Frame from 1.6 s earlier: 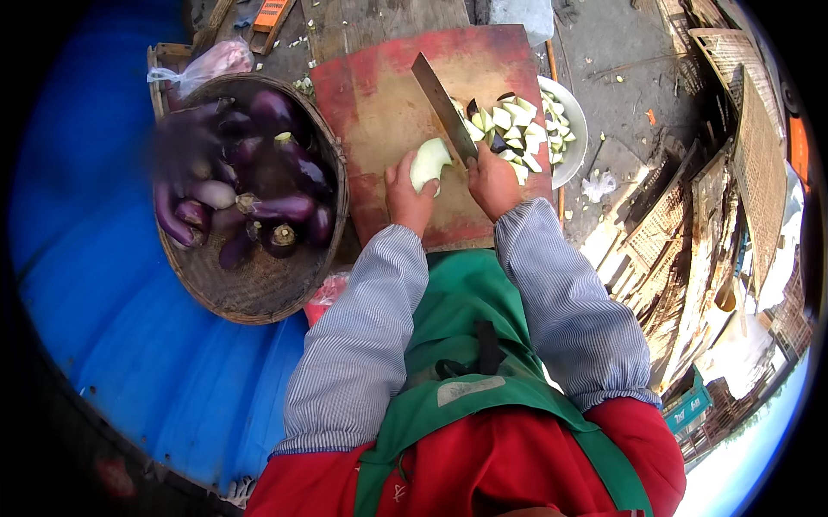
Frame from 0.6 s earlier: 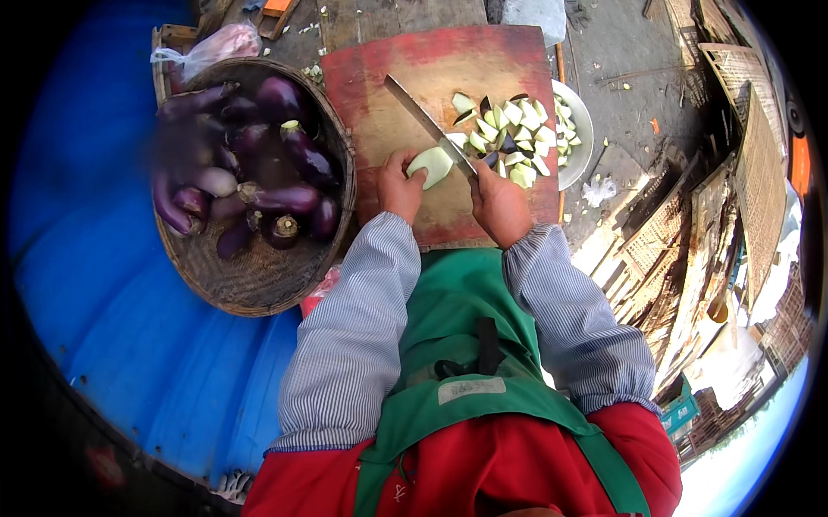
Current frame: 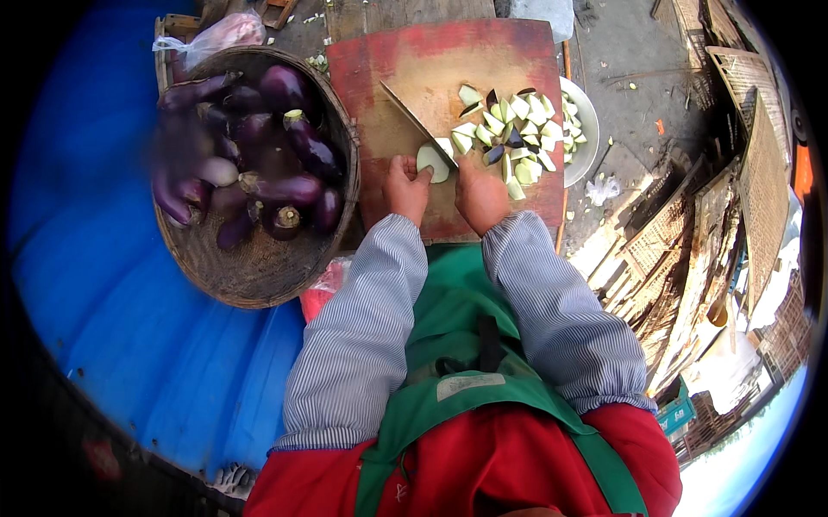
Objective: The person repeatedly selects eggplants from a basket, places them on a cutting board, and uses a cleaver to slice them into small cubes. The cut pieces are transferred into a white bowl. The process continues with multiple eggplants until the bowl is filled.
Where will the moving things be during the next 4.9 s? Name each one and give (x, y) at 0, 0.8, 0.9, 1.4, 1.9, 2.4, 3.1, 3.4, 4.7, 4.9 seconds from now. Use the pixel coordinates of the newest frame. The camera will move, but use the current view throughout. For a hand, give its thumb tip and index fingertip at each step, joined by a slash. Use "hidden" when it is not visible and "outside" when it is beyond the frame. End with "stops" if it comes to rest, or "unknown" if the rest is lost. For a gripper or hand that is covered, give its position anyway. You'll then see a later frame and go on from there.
steel cleaver: (420, 125) (413, 141) (411, 136) (412, 154) (417, 148) (467, 139) (531, 131) (456, 194) (571, 191) (561, 201)
pile of eggplant chunks: (512, 136) (512, 136) (512, 136) (512, 136) (512, 136) (511, 139) (496, 126) (492, 136) (564, 127) (548, 123)
left hand: (430, 169)/(417, 162) (423, 172)/(412, 167) (422, 169)/(412, 164) (428, 175)/(414, 164) (426, 175)/(420, 164) (416, 146)/(413, 131) (479, 143)/(482, 111) (413, 85)/(402, 78) (562, 133)/(573, 101) (538, 162)/(562, 124)
right hand: (464, 180)/(464, 166) (456, 198)/(458, 186) (455, 190)/(456, 178) (484, 187)/(477, 173) (478, 184)/(471, 172) (490, 205)/(492, 194) (524, 190)/(519, 182) (490, 243)/(492, 231) (571, 241)/(570, 236) (559, 239)/(553, 237)

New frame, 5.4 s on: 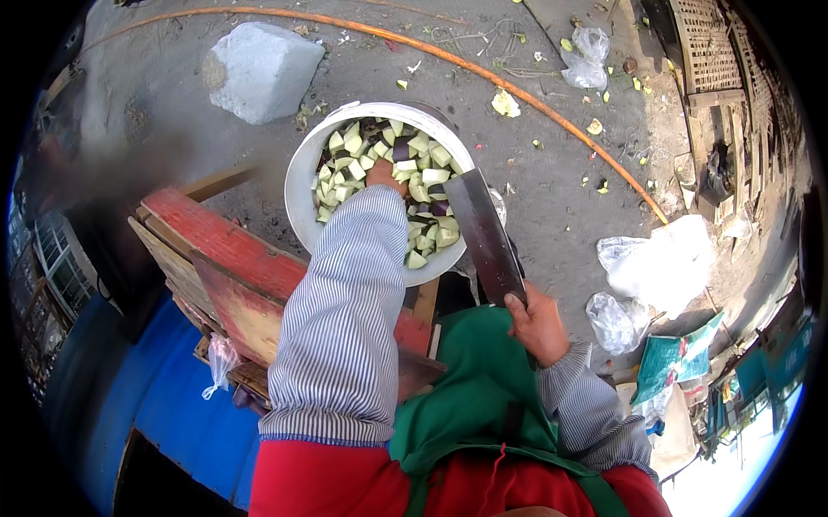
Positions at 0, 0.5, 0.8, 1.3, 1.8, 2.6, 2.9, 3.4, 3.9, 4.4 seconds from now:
steel cleaver: (485, 235) (481, 247) (485, 250) (469, 274) (439, 285) (332, 355) (327, 370) (312, 406) (379, 505) (675, 418)
pile of eggplant chunks: (395, 171) (371, 172) (381, 192) stops
purple eggplant: (324, 426) (324, 426) (324, 426) (324, 426) (324, 426) (328, 412) (328, 413) (308, 455) (421, 478) (553, 483)
left hand: (407, 175)/(402, 159) (414, 208)/(402, 196) (353, 356)/(298, 336) (356, 318)/(308, 301) (379, 305)/(319, 266) (338, 415)/(322, 410) (340, 415)/(324, 409) (298, 453)/(306, 434) (444, 479)/(438, 441) (556, 494)/(554, 457)
right hand: (508, 297)/(508, 293) (511, 314)/(509, 300) (522, 315)/(521, 301) (517, 344)/(523, 328) (503, 358)/(512, 336) (373, 393)/(378, 378) (366, 408)/(368, 392) (364, 448)/(362, 432) (477, 514)/outside (633, 455)/(651, 438)

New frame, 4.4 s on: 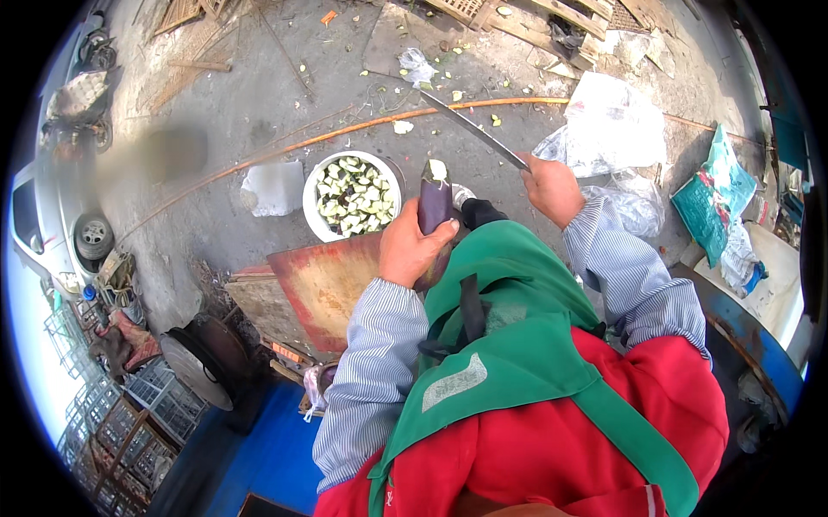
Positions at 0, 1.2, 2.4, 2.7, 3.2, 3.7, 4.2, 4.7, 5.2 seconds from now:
steel cleaver: (475, 131) (456, 154) (466, 196) (527, 143) (461, 172) (432, 180) (416, 195) (417, 194) (439, 185)
purple eggplant: (435, 215) (450, 231) (443, 221) (429, 215) (454, 234) (451, 233) (432, 236) (413, 241) (365, 257)
left hand: (451, 224)/(427, 204) (465, 232)/(459, 211) (447, 229)/(430, 205) (445, 226)/(430, 204) (468, 249)/(470, 217) (421, 206)/(461, 195) (386, 199)/(440, 190) (371, 209)/(417, 195) (329, 271)/(342, 252)
right hand: (521, 182)/(505, 158) (526, 207)/(516, 172) (532, 224)/(522, 199) (554, 204)/(551, 186) (525, 220)/(514, 193) (513, 221)/(501, 189) (503, 220)/(486, 192) (496, 223)/(483, 197) (486, 226)/(485, 217)

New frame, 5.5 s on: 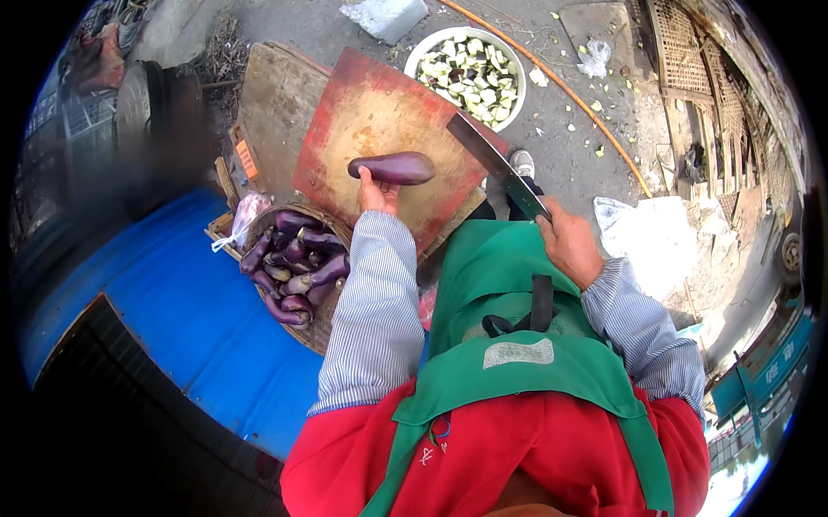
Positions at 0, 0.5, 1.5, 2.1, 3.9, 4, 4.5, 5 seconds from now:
steel cleaver: (495, 163) (402, 186) (400, 170) (452, 175) (412, 170) (392, 167) (399, 158) (423, 118)
purple eggplant: (392, 168) (406, 174) (409, 170) (412, 171) (401, 176) stops
left hand: (360, 167)/(375, 163) (381, 179)/(379, 173) (390, 173)/(384, 168) (388, 183)/(378, 180) (405, 189)/(392, 174) (409, 181)/(398, 165) (410, 178)/(398, 162) (405, 210)/(379, 216)
right hand: (540, 223)/(541, 202) (471, 205)/(452, 188) (456, 182)/(446, 173) (511, 191)/(506, 182) (479, 179)/(466, 170) (455, 159)/(439, 154) (457, 156)/(442, 147) (481, 131)/(471, 119)

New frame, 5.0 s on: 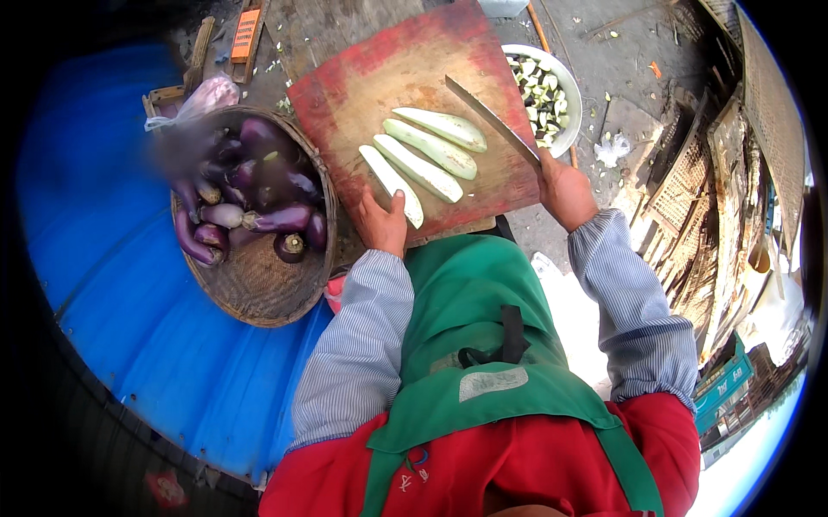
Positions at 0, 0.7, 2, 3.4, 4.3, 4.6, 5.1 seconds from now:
steel cleaver: (493, 120) (511, 193) (463, 132) (450, 149) (437, 147) (439, 154) (430, 147)
purple eggplant: (423, 158) (449, 136) (447, 145) (445, 150) (447, 149) (450, 141) (450, 137)
left hand: (402, 193)/(365, 182) (469, 180)/(413, 121) (446, 185)/(414, 125) (451, 183)/(411, 124) (437, 195)/(402, 139) (435, 194)/(397, 139) (434, 194)/(390, 140)
right hand: (541, 173)/(539, 155) (541, 245)/(543, 231) (506, 191)/(507, 170) (497, 216)/(497, 193) (477, 203)/(476, 186) (480, 213)/(483, 200) (469, 204)/(471, 190)

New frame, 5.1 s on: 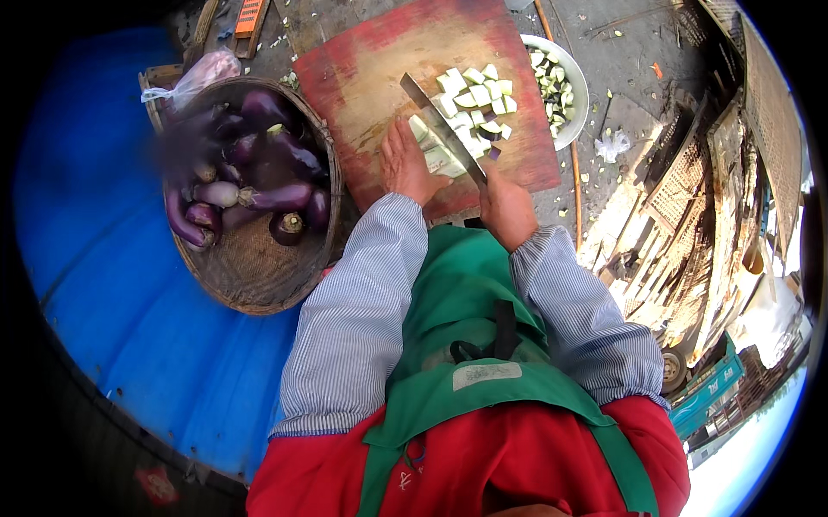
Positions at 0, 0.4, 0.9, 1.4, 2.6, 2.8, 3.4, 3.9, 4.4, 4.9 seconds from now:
steel cleaver: (442, 127) (438, 153) (441, 122) (437, 155) (409, 150) (423, 124) (412, 166) (409, 179) (438, 186) (446, 151)
left hand: (443, 177)/(401, 119) (446, 177)/(397, 122) (448, 168)/(399, 111) (431, 172)/(394, 131) (426, 176)/(407, 154) (430, 178)/(399, 151) (413, 187)/(405, 179) (410, 189)/(403, 182) (380, 136)/(374, 126) (473, 72)/(460, 58)
right hand: (481, 187)/(483, 173) (483, 205)/(483, 188) (484, 182)/(484, 166) (487, 210)/(483, 194) (463, 195)/(461, 181) (453, 172)/(457, 155) (471, 202)/(459, 184) (468, 212)/(463, 200) (483, 233)/(483, 222) (486, 210)/(488, 191)

